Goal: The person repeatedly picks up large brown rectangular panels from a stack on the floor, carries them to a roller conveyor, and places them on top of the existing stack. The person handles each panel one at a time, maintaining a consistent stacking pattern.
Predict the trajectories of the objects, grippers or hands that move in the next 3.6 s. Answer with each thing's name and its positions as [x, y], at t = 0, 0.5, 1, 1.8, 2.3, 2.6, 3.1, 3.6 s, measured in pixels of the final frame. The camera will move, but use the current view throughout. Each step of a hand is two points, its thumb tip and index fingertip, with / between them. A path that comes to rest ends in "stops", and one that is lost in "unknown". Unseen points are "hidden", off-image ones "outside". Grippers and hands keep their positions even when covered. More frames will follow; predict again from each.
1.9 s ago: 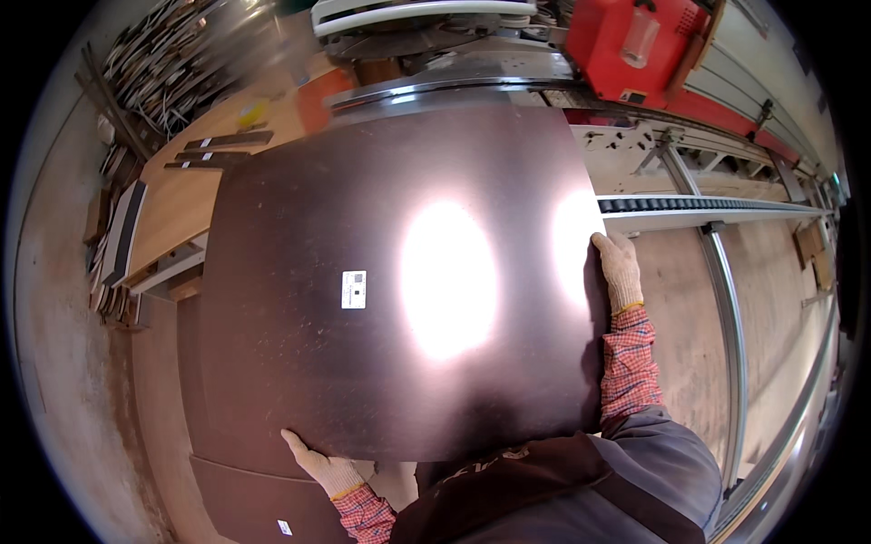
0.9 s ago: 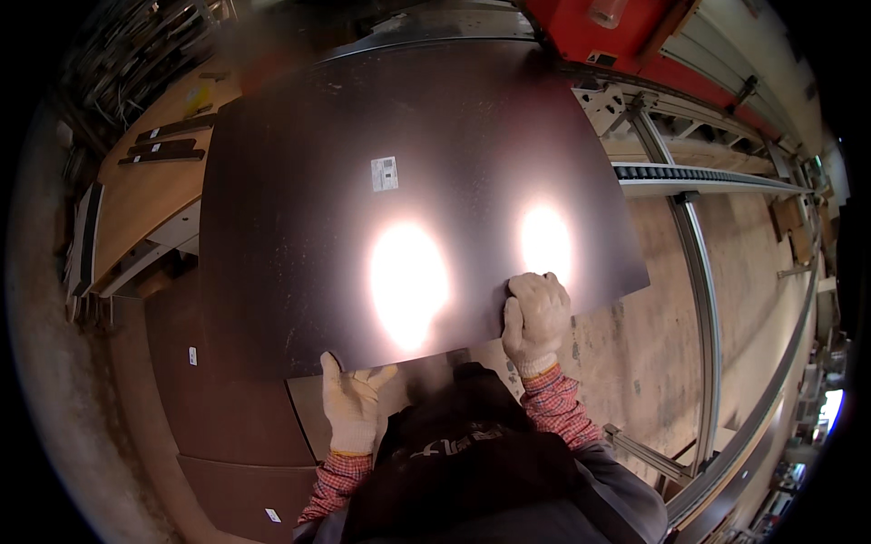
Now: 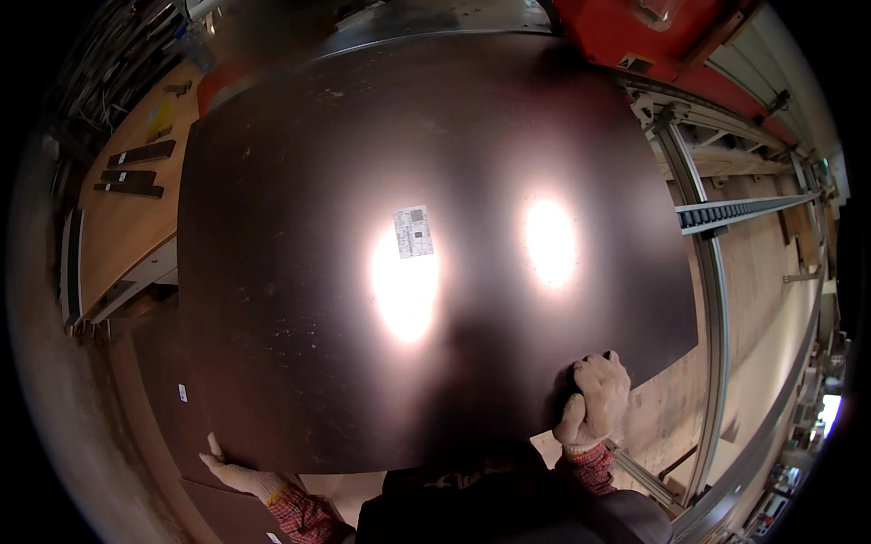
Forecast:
large brown panel: [429, 245] [511, 224] [607, 222] [696, 221] [734, 209] hidden hidden hidden
medium brown panel: [238, 517] [238, 517] [238, 517] [238, 517] [238, 517] [275, 530] [271, 532] [294, 510]
left hand: [205, 456]/[211, 428] [283, 455]/[293, 419] [412, 403]/[424, 377] [444, 391]/[453, 377] [391, 477]/[380, 469] outside outside [392, 521]/[408, 518]
right hand: [573, 391]/[580, 373] [667, 340]/[666, 318] [727, 311]/[718, 294] [664, 320]/[657, 315] [712, 266]/[710, 259] [541, 346]/[535, 329] [326, 478]/[336, 469] [353, 401]/[358, 399]

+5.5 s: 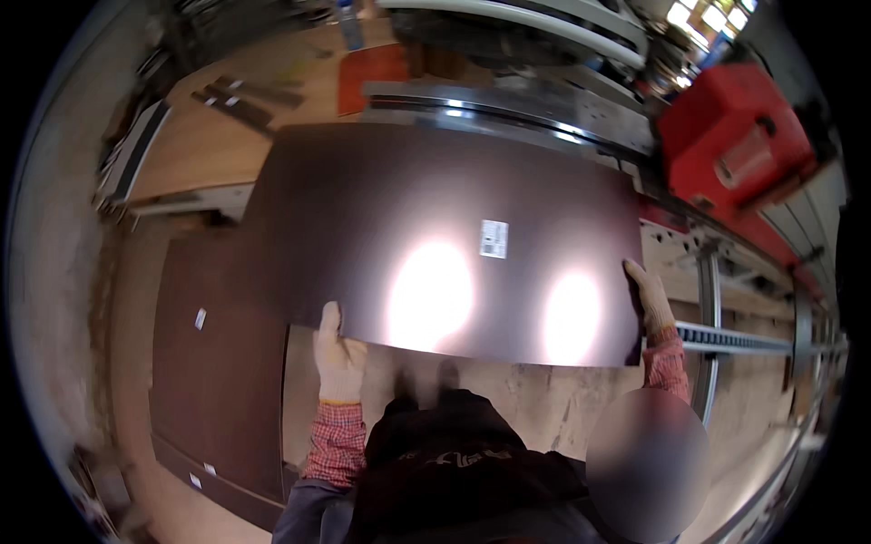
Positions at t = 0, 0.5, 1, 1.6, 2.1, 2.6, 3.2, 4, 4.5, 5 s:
medium brown panel: [449, 238] [462, 212] [461, 201] [513, 200] [600, 192] [658, 219] [702, 241] hidden hidden hidden
large brown panel: [218, 354] [218, 354] [218, 354] [218, 354] [218, 354] [218, 354] [218, 354] [218, 354] [218, 370] [221, 375]
left hand: [325, 304]/[338, 290] [339, 290]/[344, 286] [218, 245]/[227, 236] [265, 245]/[270, 244] [394, 259]/[391, 254] [543, 276]/[542, 262] [552, 318]/[552, 279] [355, 413]/[339, 405] [255, 487]/[256, 490] [264, 482]/[265, 485]
right hand: [622, 257]/[617, 260] [491, 331]/[522, 280] [505, 316]/[538, 265] [589, 300]/[593, 276] [637, 333]/[659, 290] [569, 327]/[578, 292] [660, 281]/[662, 273] [558, 349]/[553, 335] [302, 402]/[313, 403] [290, 421]/[300, 426]

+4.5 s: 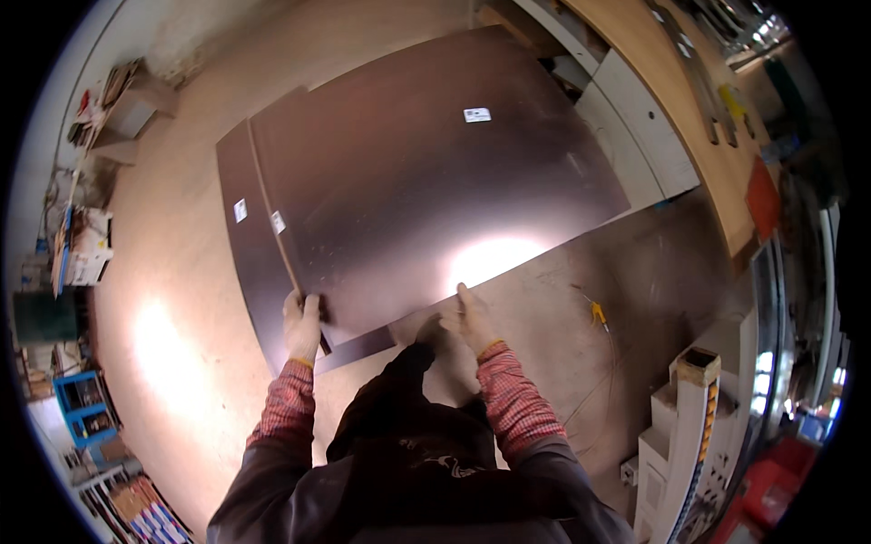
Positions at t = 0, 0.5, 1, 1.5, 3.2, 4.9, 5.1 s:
large brown panel: [435, 170] [432, 175] [461, 202] [458, 210] [541, 261] [606, 407] [622, 426]
left hand: [313, 295]/[303, 292] [328, 300]/[315, 296] [384, 361]/[375, 353] [318, 164]/[306, 150] [288, 119]/[293, 136] [585, 292]/[577, 302] [584, 298]/[575, 312]
right hand: [462, 288]/[456, 292] [431, 288]/[425, 296] [494, 317]/[485, 320] [517, 331]/[505, 330] [543, 473]/[540, 459] [480, 486]/[508, 484] [506, 502]/[522, 502]

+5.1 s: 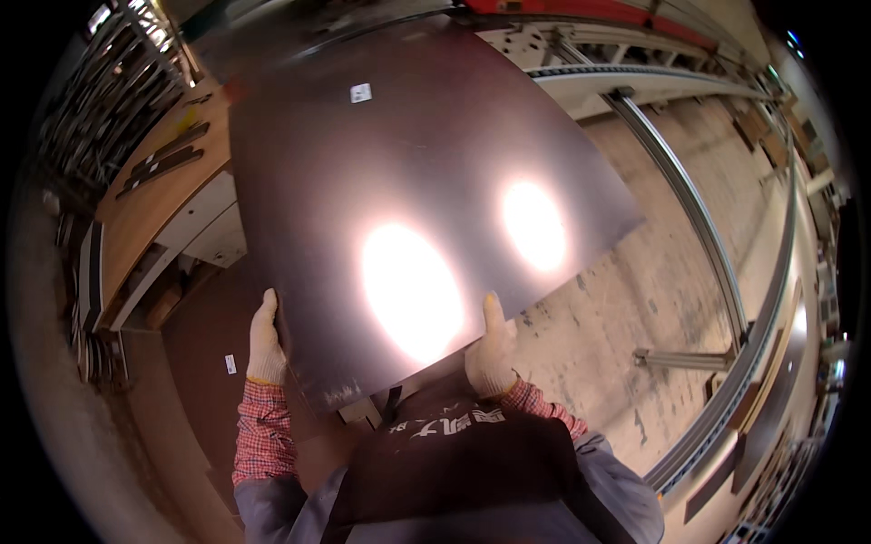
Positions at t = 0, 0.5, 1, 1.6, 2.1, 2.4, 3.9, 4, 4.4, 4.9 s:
large brown panel: [415, 197] [404, 180] [406, 169] [479, 142] [532, 124] [568, 109] hidden hidden hidden hidden
narrow brown panel: hidden hidden hidden hidden hidden hidden [337, 514] [329, 515] [331, 516] [373, 454]
left hand: [268, 292]/[288, 291] [261, 278]/[281, 279] [269, 265]/[287, 275] [352, 220]/[364, 235] [449, 166]/[458, 179] [505, 146]/[507, 161] [401, 519]/[408, 526] [404, 522]/[411, 528] [398, 504]/[412, 503] [423, 464]/[437, 462]
right hand: [476, 311]/[484, 289] [467, 297]/[460, 293] [490, 284]/[463, 276] [579, 234]/[551, 224] [638, 217]/[636, 209] [571, 219]/[571, 212] [549, 183]/[542, 177] [468, 289]/[454, 286] [391, 479]/[374, 468] [417, 374]/[422, 365]

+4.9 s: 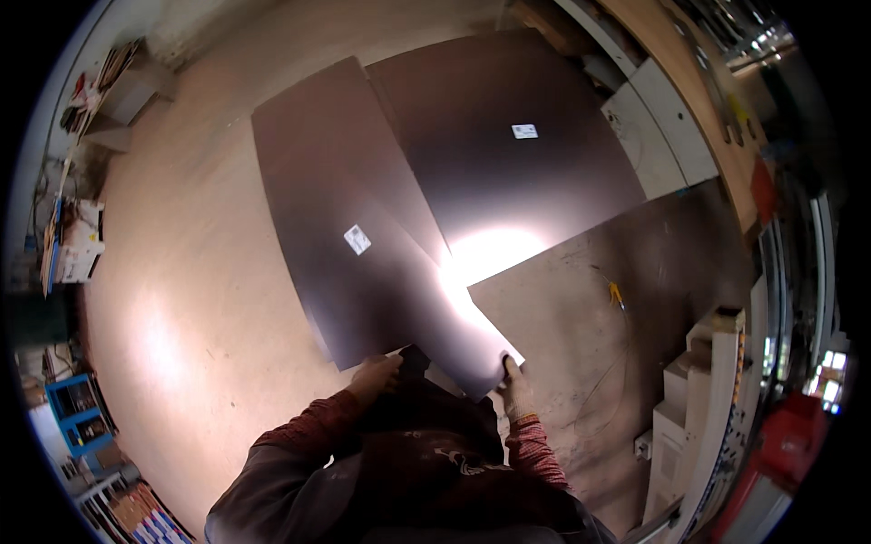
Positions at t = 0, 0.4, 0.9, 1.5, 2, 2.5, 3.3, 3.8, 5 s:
narrow brown panel: [395, 279] [444, 303] [742, 306] [761, 306] [770, 307] [767, 315] [762, 336] [769, 381] hidden
left hand: [398, 357]/[397, 367] [361, 244]/[381, 243] [708, 220]/[704, 220] [753, 272]/[743, 282] [760, 266]/[774, 256] [754, 274]/[769, 263] [749, 366]/[760, 350] [744, 422]/[751, 411] [484, 256]/[464, 237]
right hand: [506, 357]/[505, 355] [533, 387]/[533, 369] [751, 405]/[746, 383] [756, 388]/[761, 395] [751, 339]/[765, 335] [753, 346]/[766, 342] [769, 378]/[776, 370] [755, 331]/[762, 321] [581, 329]/[591, 314]

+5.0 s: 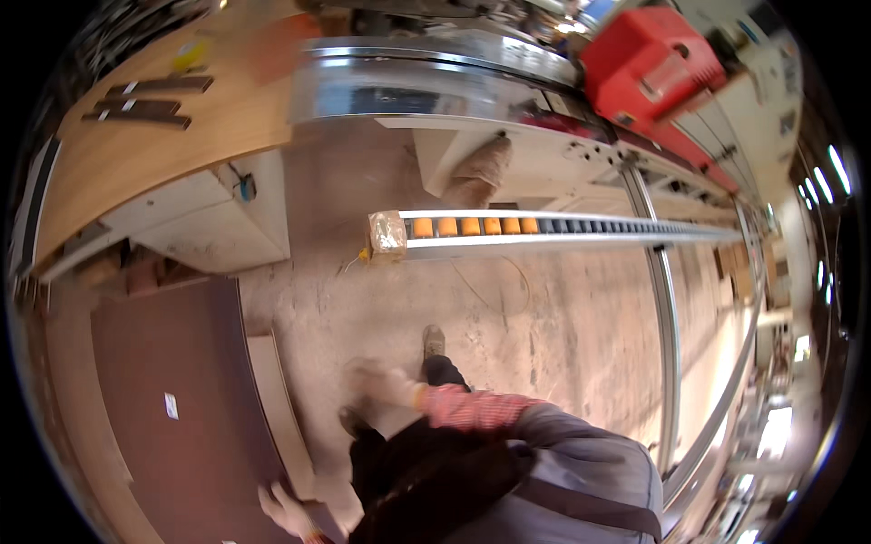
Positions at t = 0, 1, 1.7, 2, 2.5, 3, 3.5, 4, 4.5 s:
large brown panel: [177, 401] [217, 396] [224, 401] [232, 389] [212, 412] [404, 291] [514, 242] [522, 207] [525, 192]
left hand: [275, 485]/[260, 487] [251, 525]/[253, 524] [174, 460]/[171, 463] [160, 444]/[172, 453] outside [131, 421]/[145, 402] [186, 304]/[192, 292] [223, 391]/[225, 377] [200, 400]/[214, 381]
right hand: [355, 404]/[343, 380] [285, 375]/[289, 369] [394, 321]/[400, 333] [396, 322]/[399, 329] [345, 372]/[345, 380] [558, 259]/[542, 266] [591, 263]/[590, 264] [619, 322]/[608, 311] [619, 303]/[607, 294]

